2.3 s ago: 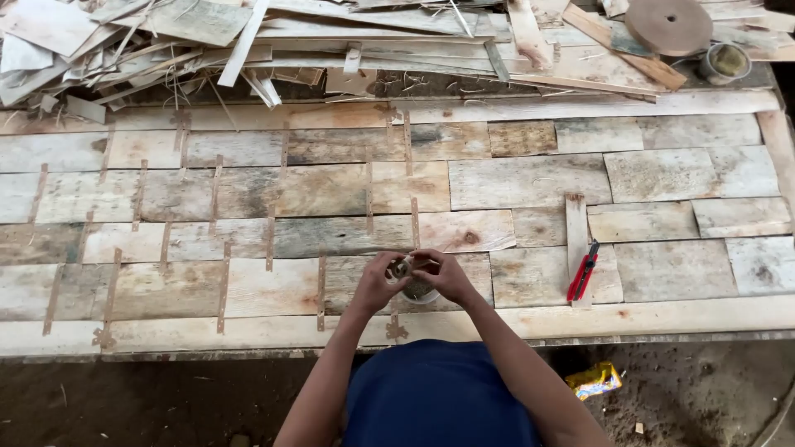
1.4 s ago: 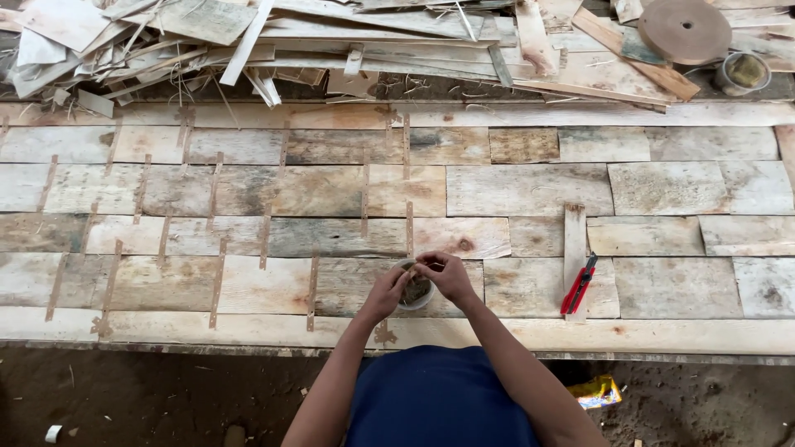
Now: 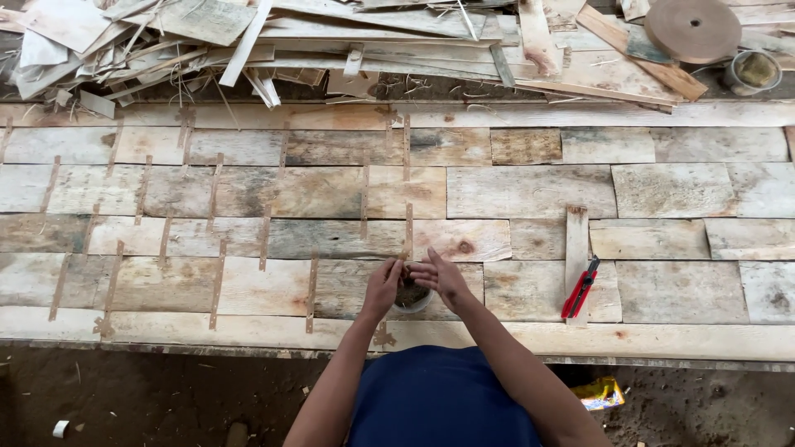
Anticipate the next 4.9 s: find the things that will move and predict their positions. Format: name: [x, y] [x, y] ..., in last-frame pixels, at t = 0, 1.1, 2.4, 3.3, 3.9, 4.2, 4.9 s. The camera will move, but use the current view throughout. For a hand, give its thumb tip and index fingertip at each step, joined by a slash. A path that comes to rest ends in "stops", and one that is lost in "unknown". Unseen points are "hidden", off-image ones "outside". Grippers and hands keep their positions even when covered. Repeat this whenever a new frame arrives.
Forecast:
strip of brown perforated tape: hidden [438, 249] [422, 264] [415, 268] [413, 270] stops
left hand: [398, 259]/[407, 272] [411, 278]/[412, 292] [404, 275]/[409, 285] [400, 279]/[403, 268] [400, 281]/[404, 270] [398, 285]/[404, 272] [393, 288]/[398, 272]
right hand: [429, 245]/[422, 260] [429, 249]/[421, 251] [404, 270]/[408, 272] [398, 277]/[401, 277] [398, 280]/[402, 279] [397, 285]/[400, 283] [395, 287]/[397, 282]

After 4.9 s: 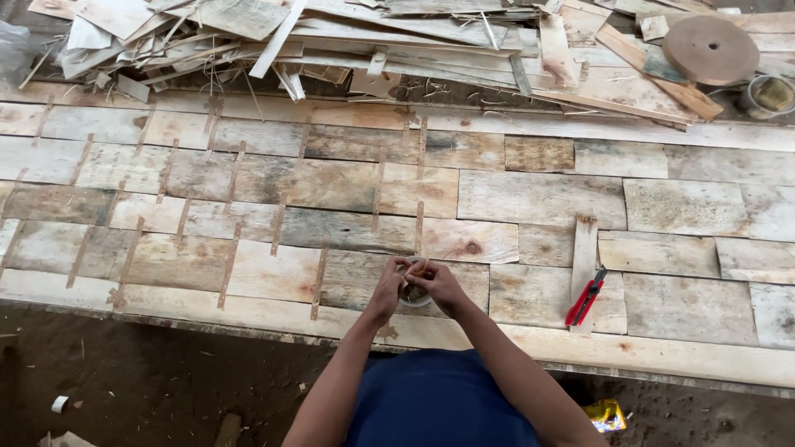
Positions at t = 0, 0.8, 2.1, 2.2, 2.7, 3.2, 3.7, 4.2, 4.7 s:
small roll of brown paper tape: [404, 269] hidden [344, 281] stops
strip of brown perforated tape: [417, 267] [459, 246] [443, 266] [446, 263] [431, 238] [401, 245] [406, 279] [395, 274] [400, 273]
left hand: [400, 281]/[406, 266] [374, 276]/[381, 274] [372, 278]/[372, 271] [383, 282]/[384, 277] [390, 286]/[391, 274] [380, 292]/[383, 276] [393, 297]/[406, 288] [404, 308]/[418, 279] [408, 311]/[416, 277]
right hand: [402, 279]/[405, 274] [430, 261]/[432, 260] [428, 271]/[430, 272] [426, 273]/[428, 270] [422, 246]/[423, 244] [405, 272]/[408, 270] [414, 283]/[415, 285] [416, 283]/[418, 284] [422, 283]/[425, 289]

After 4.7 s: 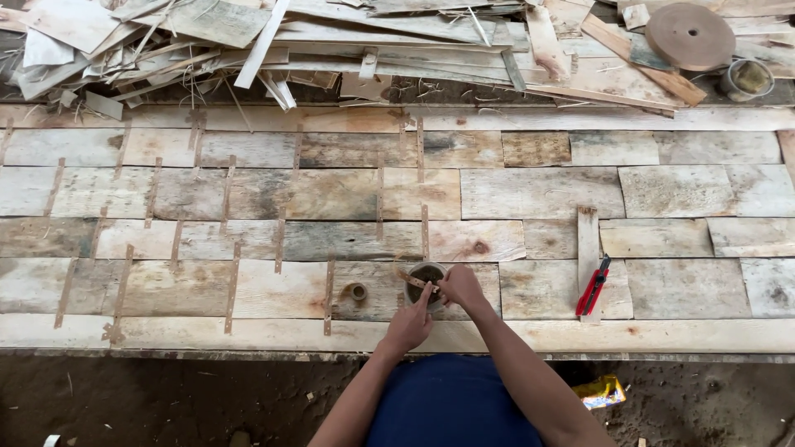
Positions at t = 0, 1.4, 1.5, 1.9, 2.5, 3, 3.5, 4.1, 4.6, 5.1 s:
strip of brown perforated tape: [414, 281] [419, 282] [423, 284] [431, 288] [437, 289] [460, 274] [487, 259] [496, 241] [492, 236] [483, 233]
left hand: [425, 319]/[430, 283] [429, 317]/[431, 278] [429, 317]/[430, 277] [431, 317]/[429, 276] [426, 319]/[424, 281] [430, 320]/[426, 282] [473, 250]/[477, 241] [491, 244]/[491, 229] [488, 240]/[485, 222] [480, 230]/[473, 217]
right hand: [437, 289]/[440, 294] [439, 292]/[440, 299] [440, 292]/[443, 298] [448, 294]/[449, 298] [461, 287]/[462, 293] [480, 266]/[484, 273] [494, 258]/[499, 265] [501, 242]/[501, 238] [499, 236]/[498, 229] [482, 239]/[487, 223]

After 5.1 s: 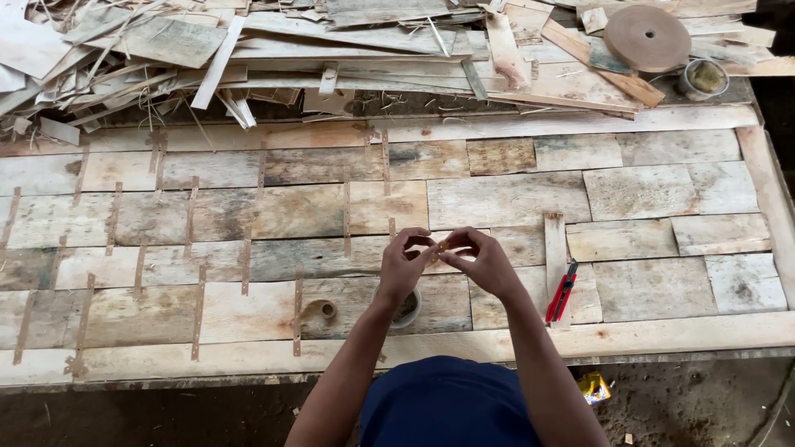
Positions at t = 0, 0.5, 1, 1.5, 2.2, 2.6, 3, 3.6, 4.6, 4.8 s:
strip of brown perforated tape: [440, 251] [430, 267] [426, 318] [423, 314] [413, 299] [419, 240] [420, 243] [435, 250] stops
left hand: [437, 247]/[430, 235] [423, 256]/[412, 247] [385, 320]/[395, 305] [389, 324]/[401, 301] [397, 325]/[400, 305] [404, 279]/[403, 262] [417, 235]/[413, 230] [422, 240]/[419, 237] [428, 241]/[423, 234] [428, 241]/[422, 230]
right hand: [438, 258]/[444, 241] [431, 271]/[434, 271] [417, 313]/[420, 312] [411, 310]/[422, 303] [417, 299]/[420, 302] [424, 246]/[422, 244] [421, 251]/[416, 247] [445, 230]/[438, 241] [438, 244]/[439, 233] [438, 238]/[445, 233]

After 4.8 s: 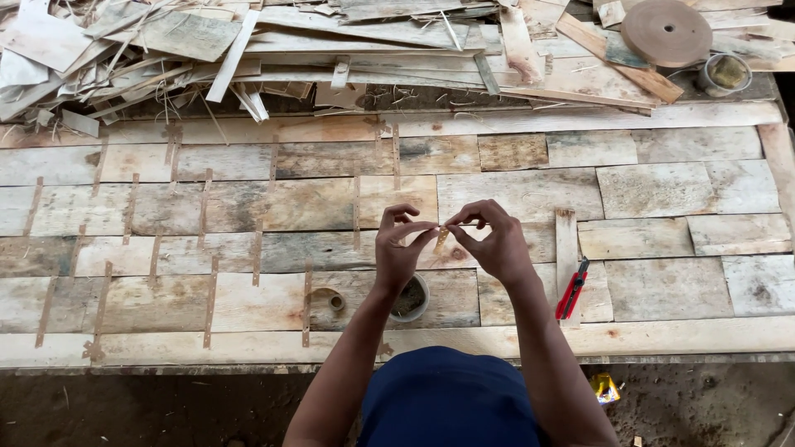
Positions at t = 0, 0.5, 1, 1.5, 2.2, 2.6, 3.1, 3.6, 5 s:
strip of brown perforated tape: [441, 238] [442, 219] [439, 224] [443, 212] [438, 199] [434, 199] stops
left hand: [439, 231]/[434, 220] [433, 244]/[421, 217] [436, 241]/[429, 220] [437, 245]/[431, 225] [438, 241]/[425, 229] stops
right hand: [450, 227]/[457, 222] [452, 216]/[462, 205] [454, 209]/[463, 199] [457, 186]/[465, 171] [438, 161]/[440, 148] [434, 163]/[433, 150] stops

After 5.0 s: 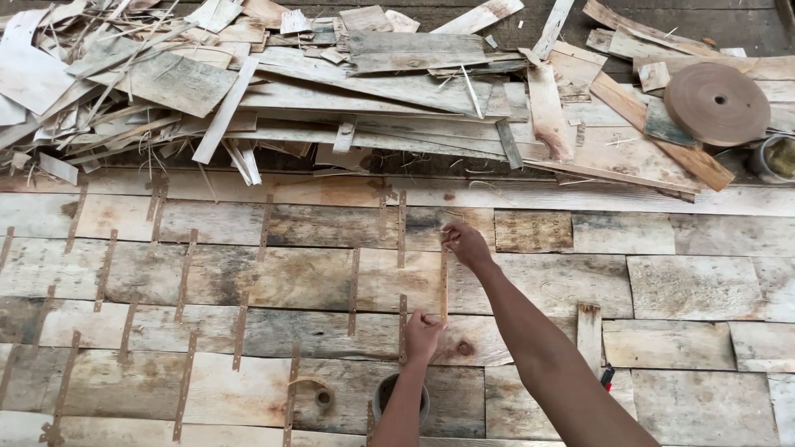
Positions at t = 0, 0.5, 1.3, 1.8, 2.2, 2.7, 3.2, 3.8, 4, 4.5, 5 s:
right hand: [444, 246]/[441, 230] [442, 247]/[442, 230] [443, 239]/[451, 239] [441, 254]/[459, 263] [442, 246]/[462, 261] [441, 251]/[462, 270] [441, 273]/[463, 285] [446, 287]/[465, 292] [446, 275]/[465, 283] [449, 300]/[466, 307] [467, 308]/[451, 291]

